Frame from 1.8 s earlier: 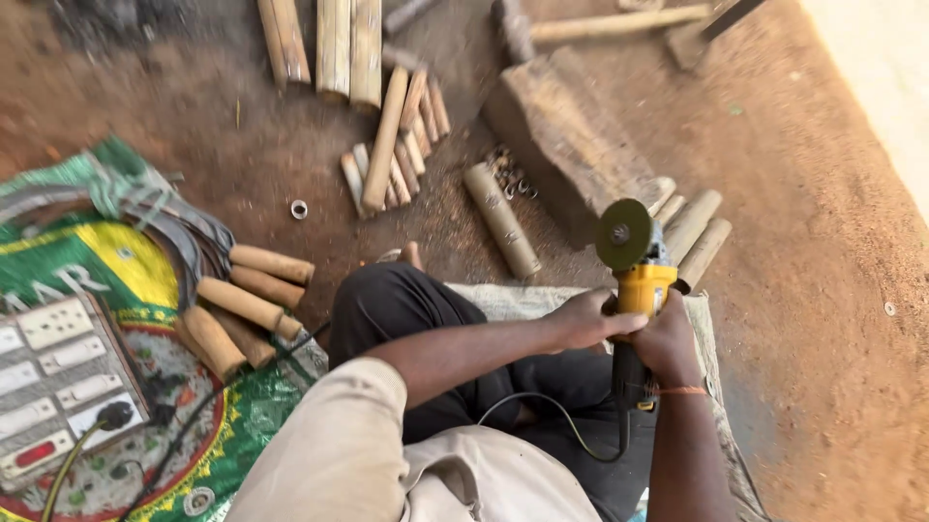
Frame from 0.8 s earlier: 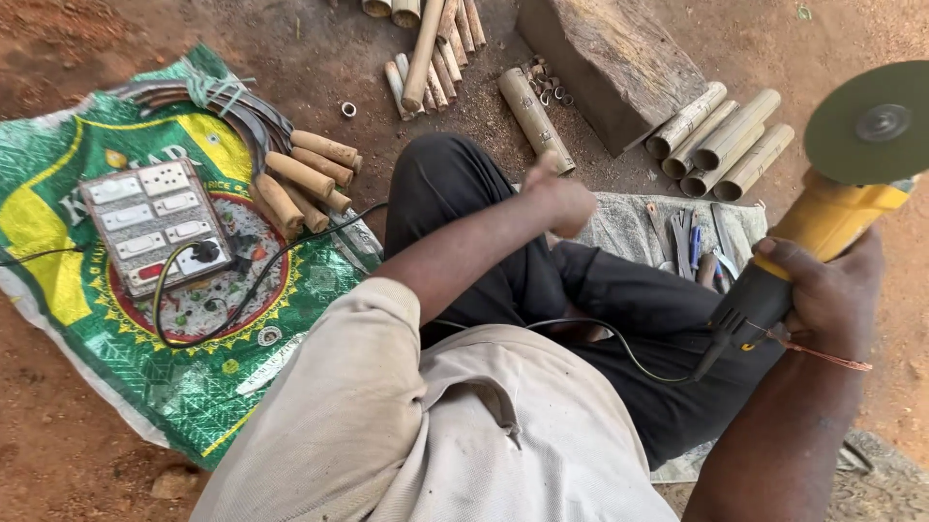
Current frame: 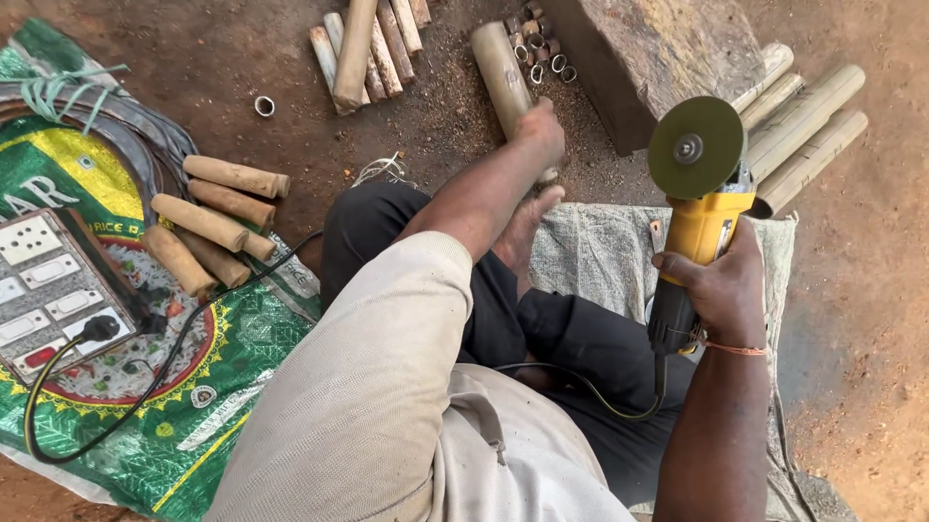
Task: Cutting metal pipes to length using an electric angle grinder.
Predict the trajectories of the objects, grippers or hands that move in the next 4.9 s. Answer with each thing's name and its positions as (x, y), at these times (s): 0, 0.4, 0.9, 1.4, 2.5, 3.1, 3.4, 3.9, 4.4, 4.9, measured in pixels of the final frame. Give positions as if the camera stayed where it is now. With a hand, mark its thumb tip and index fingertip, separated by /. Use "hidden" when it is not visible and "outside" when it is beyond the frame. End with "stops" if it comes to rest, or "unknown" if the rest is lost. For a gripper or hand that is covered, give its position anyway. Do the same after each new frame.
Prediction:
yellow and black angle grinder: (697, 239) (680, 225) (607, 154) (598, 162) stops
tan metal pipe with black markings: (514, 101) (515, 102) (499, 115) stops
left hand: (512, 169)/(532, 147) (504, 166)/(540, 127) (600, 171)/(608, 182) (599, 176)/(607, 193) stops
right hand: (655, 261)/(698, 223) (645, 248)/(688, 208) (602, 195)/(629, 162) (598, 199)/(630, 167) (593, 201)/(627, 165) (592, 202)/(627, 164) (592, 203)/(628, 162) (588, 203)/(627, 163) (603, 199)/(634, 164) (593, 203)/(629, 168)

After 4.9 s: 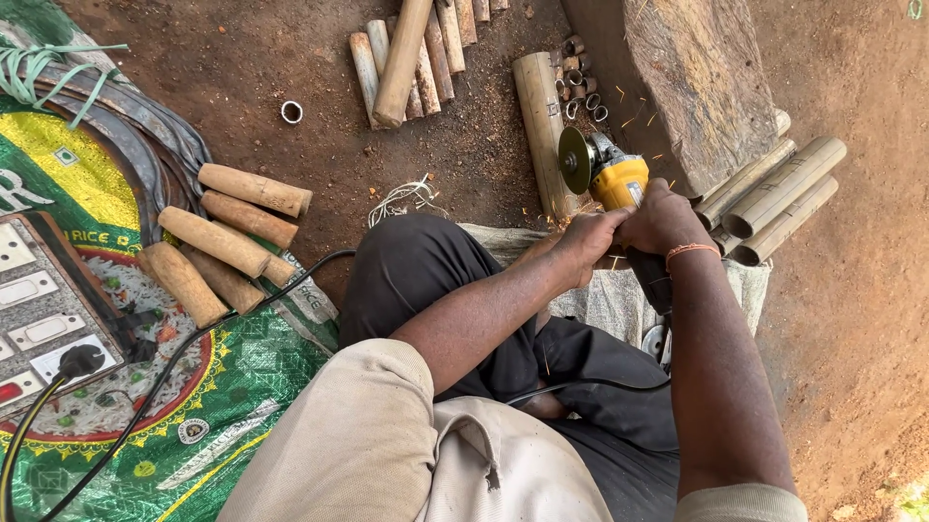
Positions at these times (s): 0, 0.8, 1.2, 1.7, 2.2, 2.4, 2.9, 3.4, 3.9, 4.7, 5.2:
yellow and black angle grinder: (626, 193) (626, 192) (625, 191) (625, 191) (626, 192) (625, 193) (627, 191) (637, 191) (629, 189) (744, 305) (763, 396)
left hand: (629, 209)/(633, 226) (630, 211)/(632, 229) (629, 206)/(634, 227) (627, 208)/(634, 227) (628, 210)/(632, 231) (629, 211)/(633, 230) (627, 208)/(636, 228) (641, 214)/(636, 226) (634, 206)/(639, 226) (741, 348)/(732, 286) (667, 439)/(677, 385)
right hand: (619, 234)/(657, 201) (619, 236)/(662, 200) (618, 233)/(659, 195) (619, 235)/(660, 194) (616, 234)/(662, 197) (617, 235)/(660, 198) (620, 236)/(663, 196) (632, 232)/(665, 203) (626, 230)/(662, 194) (706, 312)/(722, 281) (748, 405)/(753, 361)

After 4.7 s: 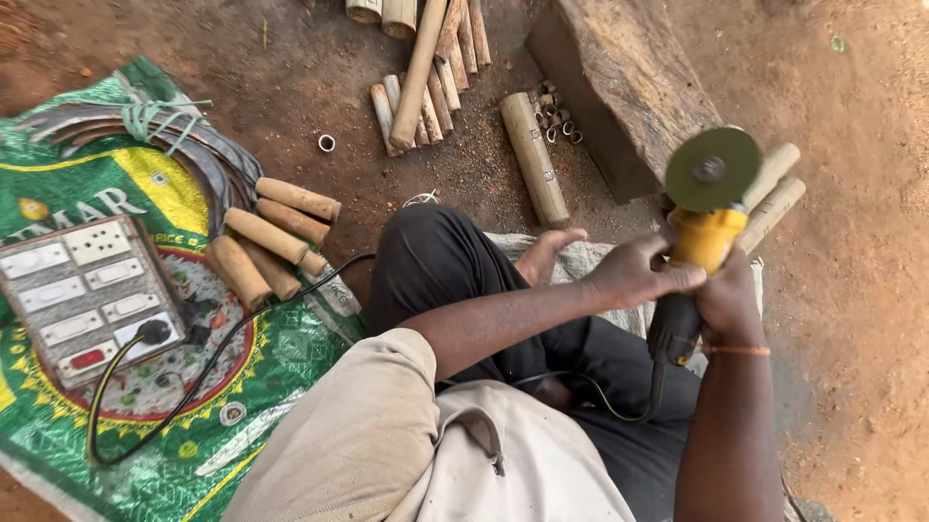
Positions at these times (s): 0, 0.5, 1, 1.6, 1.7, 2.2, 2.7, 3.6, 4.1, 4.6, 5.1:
yellow and black angle grinder: (700, 254) (743, 340) (748, 312) (737, 302) (739, 300) (744, 306) (727, 300) (603, 159) stops
tan metal pipe with black markings: (534, 160) (534, 160) (564, 143) (550, 138) (548, 137) (546, 140) (547, 130) (537, 141) stops
left hand: (699, 282)/(690, 245) (665, 393)/(670, 350) (564, 224)/(607, 215) (554, 210)/(578, 207) (543, 213)/(574, 206) (556, 209)/(571, 201) (549, 202)/(578, 187) (608, 171)/(610, 183) (608, 163)/(612, 176) stops
right hand: (671, 265)/(681, 242) (729, 346)/(728, 312) (743, 322)/(727, 296) (733, 311)/(717, 287) (735, 310)/(720, 288) (732, 318)/(721, 298) (711, 311)/(701, 295) (606, 189)/(629, 166) (609, 185)/(631, 155) stops

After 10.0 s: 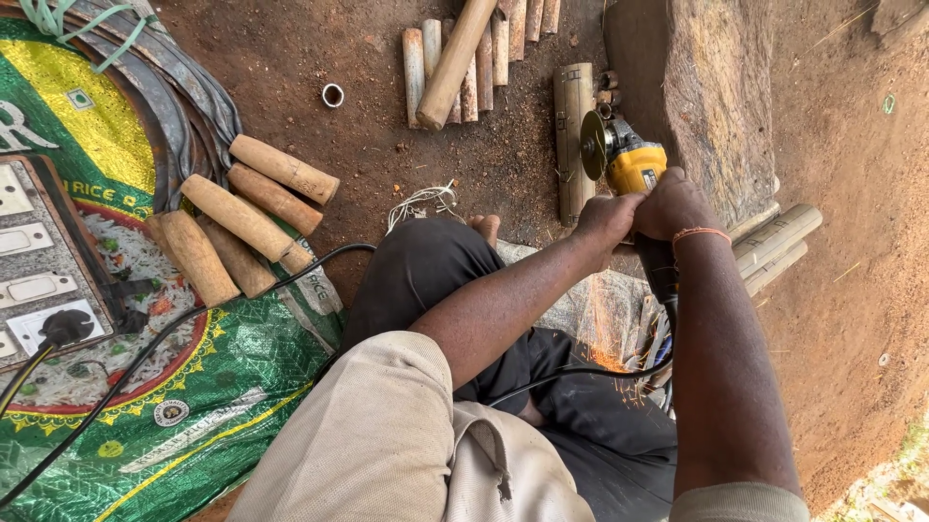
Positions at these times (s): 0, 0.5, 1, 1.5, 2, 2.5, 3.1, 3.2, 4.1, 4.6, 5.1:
right hand: (638, 220)/(674, 188) (634, 224)/(671, 193) (633, 222)/(671, 192) (638, 225)/(670, 197) (635, 227)/(670, 197) (630, 231)/(669, 196) (628, 228)/(667, 194) (628, 229)/(667, 195) (629, 232)/(668, 198) (622, 237)/(664, 198) (622, 237)/(663, 200)

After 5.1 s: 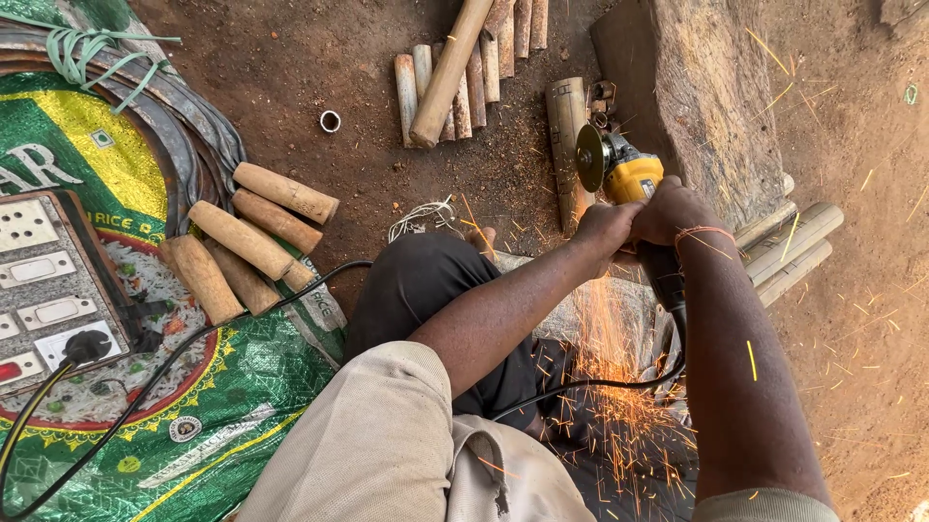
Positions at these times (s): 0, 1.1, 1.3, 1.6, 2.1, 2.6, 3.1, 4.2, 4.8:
yellow and black angle grinder: (636, 188) (654, 195) (638, 197) (635, 193) (633, 201) (762, 354) (770, 453) (741, 386) (668, 200)
tan metal pipe with black markings: (570, 157) (570, 157) (570, 157) (570, 157) (570, 157) (570, 157) (570, 157) (603, 159) (589, 156)
left hand: (645, 201)/(640, 219) (655, 216)/(647, 219) (641, 216)/(635, 225) (637, 213)/(632, 222) (635, 219)/(632, 233) (642, 342)/(628, 324) (518, 357)/(507, 324) (620, 226)/(586, 210) (681, 222)/(666, 229)
right hand: (631, 237)/(672, 197) (643, 237)/(674, 210) (635, 233)/(663, 210) (632, 225)/(665, 205) (631, 229)/(661, 212) (736, 374)/(741, 339) (763, 469)/(748, 428) (722, 405)/(731, 371) (654, 235)/(690, 204)

